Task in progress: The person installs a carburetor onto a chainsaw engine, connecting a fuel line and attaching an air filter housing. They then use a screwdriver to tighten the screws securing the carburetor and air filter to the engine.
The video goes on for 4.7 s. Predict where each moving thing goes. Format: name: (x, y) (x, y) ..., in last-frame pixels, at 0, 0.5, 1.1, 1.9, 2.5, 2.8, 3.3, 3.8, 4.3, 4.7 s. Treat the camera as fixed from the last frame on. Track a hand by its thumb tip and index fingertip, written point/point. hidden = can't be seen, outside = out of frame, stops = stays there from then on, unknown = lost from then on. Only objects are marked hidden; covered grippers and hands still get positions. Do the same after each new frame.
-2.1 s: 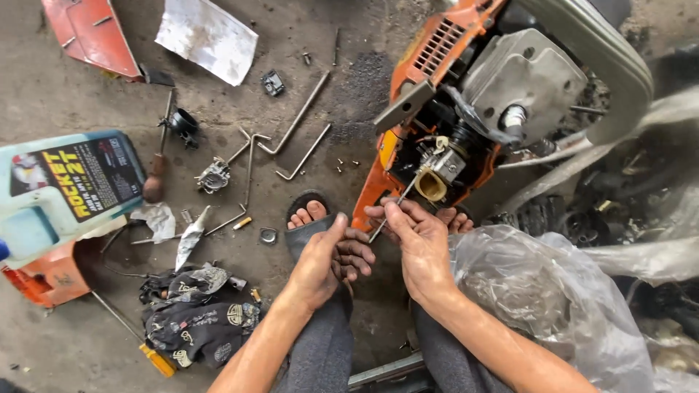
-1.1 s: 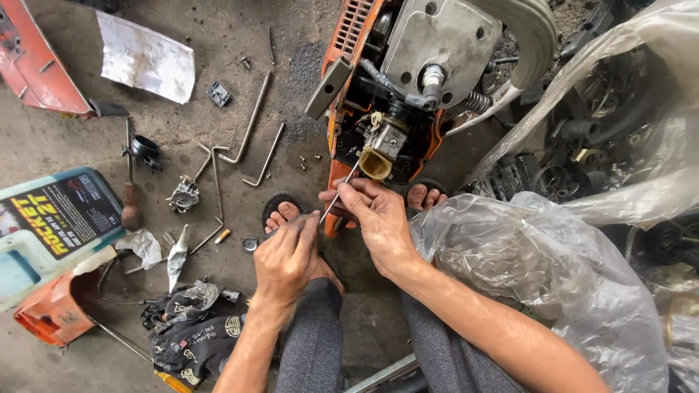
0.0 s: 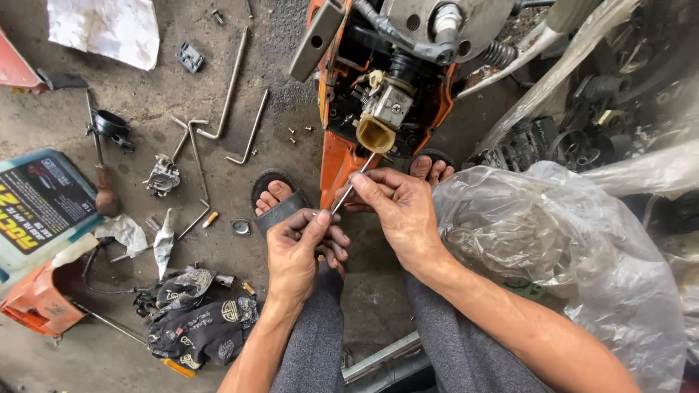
left hand: (324, 212)/(337, 219) (321, 215)/(333, 223) (328, 222)/(336, 228) (321, 219)/(332, 227) (339, 228)/(342, 226) (343, 231)/(340, 221) (339, 228)/(337, 218) (340, 226)/(336, 216) (330, 226)/(336, 207) (338, 224)/(334, 211)
right hand: (354, 175)/(347, 178) (358, 176)/(349, 181) (364, 178)/(350, 187) (359, 178)/(346, 188) (367, 175)/(350, 190) (367, 175)/(353, 187) (365, 176)/(351, 183) (363, 177)/(351, 185) (359, 182)/(347, 188) (372, 172)/(357, 174)

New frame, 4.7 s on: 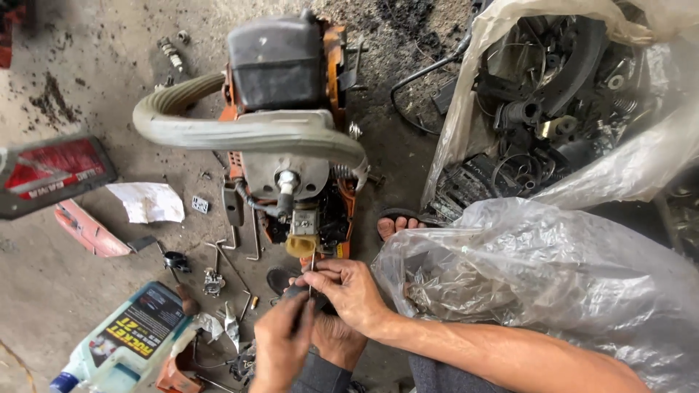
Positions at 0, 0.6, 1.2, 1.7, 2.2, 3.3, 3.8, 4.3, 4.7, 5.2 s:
long silver L-shaped hex key: (311, 275) (319, 281) (321, 285) (317, 285) (312, 288) (322, 282) (318, 291) (321, 286) (322, 277) (322, 286)
left hand: (314, 306)/(312, 294) (326, 303)/(315, 290) (313, 311)/(319, 299) (307, 308)/(327, 308) (313, 322)/(317, 315) (316, 292)/(331, 284) (308, 290)/(328, 285) (319, 293)/(339, 275) (331, 293)/(315, 281) (327, 305)/(328, 291)
right hand: (304, 275)/(298, 276) (305, 275)/(305, 277) (310, 266)/(300, 266) (310, 268)/(302, 272) (313, 267)/(305, 276) (328, 219)/(343, 255) (329, 216)/(350, 258) (336, 220)/(329, 205) (315, 274)/(314, 272) (315, 268)/(309, 271)

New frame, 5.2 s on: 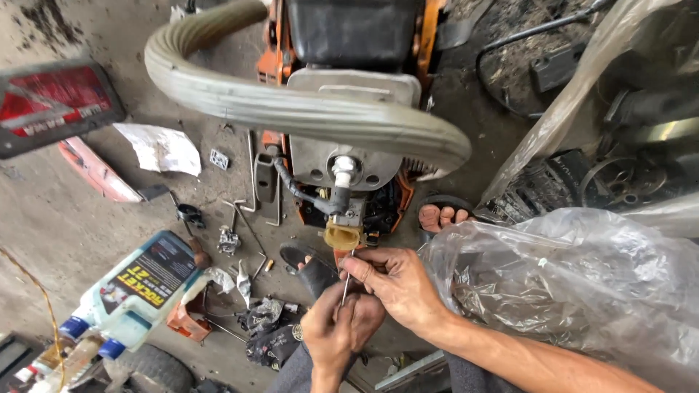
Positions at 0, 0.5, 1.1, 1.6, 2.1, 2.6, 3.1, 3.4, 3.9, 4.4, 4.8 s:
long silver L-shaped hex key: (347, 279) (351, 281) (354, 282) (349, 278) (347, 280) (348, 281) (346, 280) (345, 280) (346, 277) (346, 277) (354, 264)
left hand: (349, 298)/(351, 280) (355, 309)/(360, 300) (348, 307)/(366, 301) (338, 305)/(342, 294) (338, 298)/(335, 280) (342, 312)/(348, 293) (338, 300)/(342, 293) (346, 306)/(347, 296) (338, 299)/(339, 294) (340, 316)/(359, 307) (332, 300)/(351, 297)
right hand: (344, 264)/(336, 263) (349, 265)/(339, 269) (349, 265)/(340, 271) (348, 264)/(337, 272) (346, 267)/(333, 272) (350, 264)/(336, 270) (349, 263)/(335, 269) (347, 265)/(336, 278) (348, 267)/(335, 274) (333, 282)/(328, 289) (358, 260)/(358, 257)

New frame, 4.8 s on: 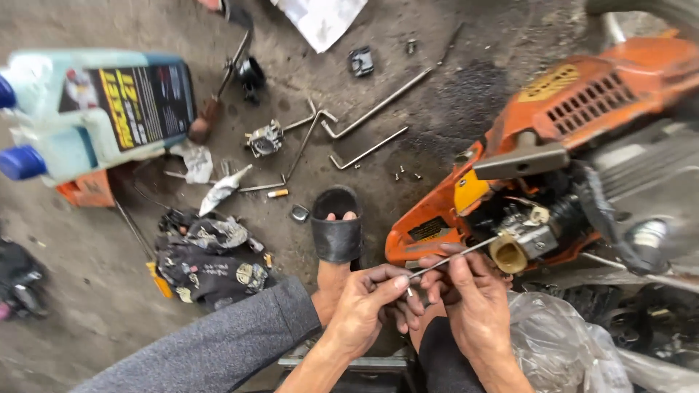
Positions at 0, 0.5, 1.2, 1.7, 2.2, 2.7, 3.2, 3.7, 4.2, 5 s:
long silver L-shaped hex key: (448, 260) (466, 264) (427, 261) (397, 256) (410, 254) (414, 253) (413, 250) (397, 249) (418, 263) (419, 266)
left hand: (407, 279)/(419, 286) (419, 284)/(431, 294) (386, 282)/(399, 272) (357, 262)/(361, 273) (372, 269)/(365, 259) (400, 277)/(390, 251) (388, 269)/(394, 258) (358, 263)/(363, 261) (376, 277)/(375, 282) (385, 269)/(391, 264)
right hand: (457, 260)/(439, 252) (482, 264)/(468, 258) (438, 259)/(422, 254) (443, 253)/(423, 249) (449, 250)/(429, 246) (443, 247)/(421, 251) (443, 248)/(422, 246) (440, 248)/(420, 244) (455, 268)/(431, 268) (465, 263)/(443, 260)

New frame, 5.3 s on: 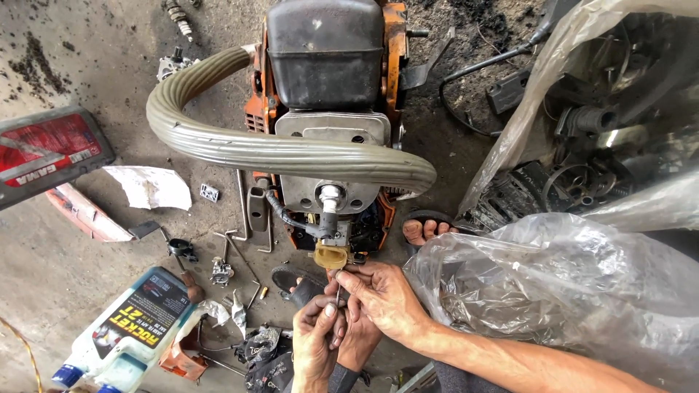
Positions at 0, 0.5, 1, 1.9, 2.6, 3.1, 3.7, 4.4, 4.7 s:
left hand: (333, 308)/(341, 303) (335, 308)/(343, 301) (332, 309)/(340, 305) (338, 309)/(332, 299) (330, 305)/(348, 319) (342, 312)/(341, 319) (336, 312)/(350, 323) (340, 309)/(337, 321) (340, 316)/(346, 330)

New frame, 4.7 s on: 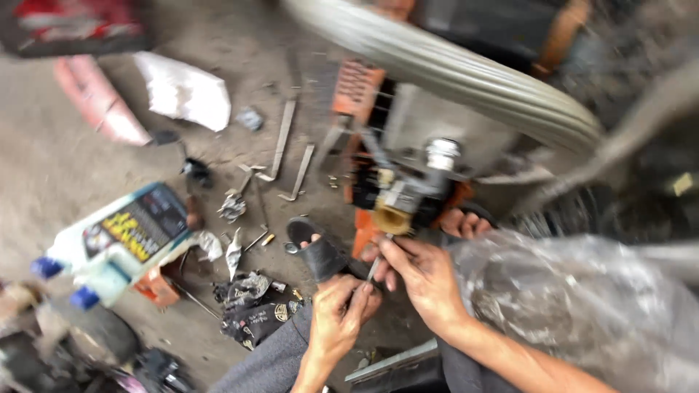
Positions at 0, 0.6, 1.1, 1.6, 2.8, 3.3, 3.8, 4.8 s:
long silver L-shaped hex key: (376, 265) (381, 243) (398, 241) (396, 241) (360, 250) (357, 248) (385, 288) (414, 260)
left hand: (364, 284)/(364, 299) (351, 265)/(365, 285) (357, 265)/(369, 288) (364, 271)/(360, 278) (361, 276)/(355, 287) (349, 273)/(341, 273) (365, 249)/(354, 210) (375, 207)/(383, 204)
right hand: (383, 241)/(368, 257) (382, 234)/(377, 227) (401, 230)/(400, 224) (401, 230)/(397, 233) (372, 228)/(353, 252) (373, 223)/(354, 248) (379, 293)/(375, 286) (429, 225)/(425, 222)

